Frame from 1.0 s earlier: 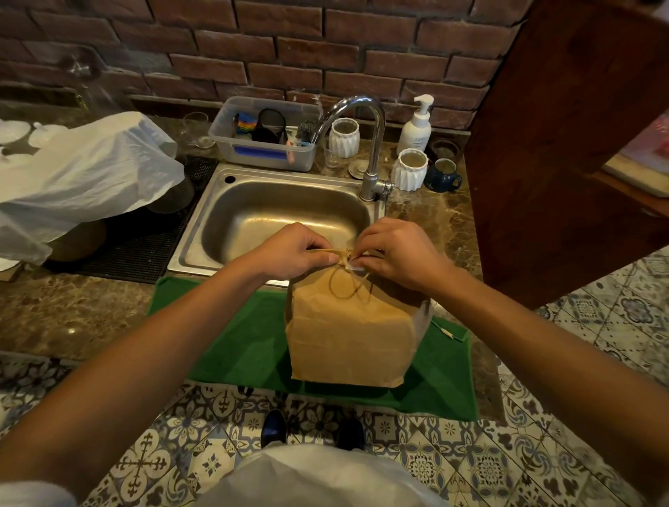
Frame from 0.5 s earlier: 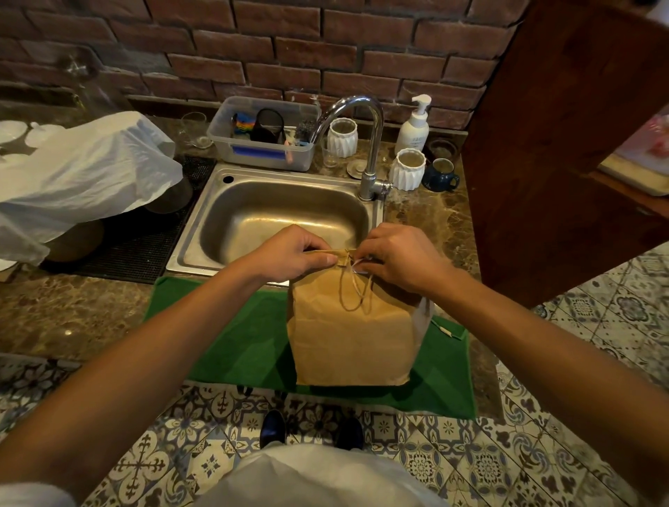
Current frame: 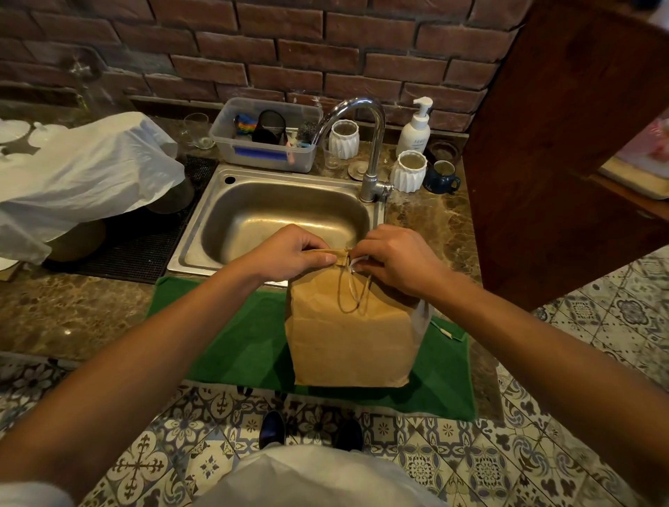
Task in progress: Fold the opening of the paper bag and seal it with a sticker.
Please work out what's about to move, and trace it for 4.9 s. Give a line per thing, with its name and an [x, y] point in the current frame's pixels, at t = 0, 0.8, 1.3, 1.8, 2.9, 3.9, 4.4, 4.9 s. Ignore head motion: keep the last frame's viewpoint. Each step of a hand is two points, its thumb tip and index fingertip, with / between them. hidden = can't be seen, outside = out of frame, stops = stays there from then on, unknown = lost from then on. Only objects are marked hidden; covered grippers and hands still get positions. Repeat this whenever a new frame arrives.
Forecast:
brown paper bag: [353, 324] [347, 313] [345, 309] [350, 315] [345, 312] [343, 308] [347, 311] [334, 307]
left hand: [334, 258]/[337, 265] [326, 246]/[329, 252] [328, 245]/[329, 248] [334, 249]/[336, 253] [329, 252]/[332, 254] [327, 252]/[331, 252] [328, 251]/[331, 250] [311, 252]/[315, 254]
right hand: [356, 266]/[350, 256] [354, 237]/[355, 232] [356, 233]/[361, 228] [348, 248]/[358, 248] [354, 242]/[357, 250] [353, 256]/[363, 256] [351, 260]/[361, 260] [385, 259]/[383, 262]

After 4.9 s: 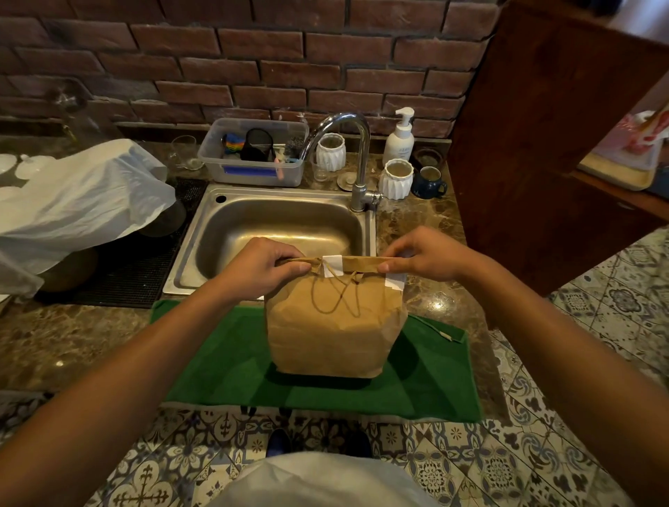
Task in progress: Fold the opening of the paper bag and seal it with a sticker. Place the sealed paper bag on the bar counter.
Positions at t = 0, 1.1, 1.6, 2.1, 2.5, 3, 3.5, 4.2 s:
brown paper bag: [333, 319] [463, 328] [487, 391] outside outside hidden hidden hidden
left hand: [307, 266]/[310, 267] [433, 254]/[436, 262] [495, 303]/[490, 314] outside outside unknown
right hand: [380, 268]/[378, 270] [549, 286]/[540, 284] [596, 397]/[598, 394] outside outside unknown

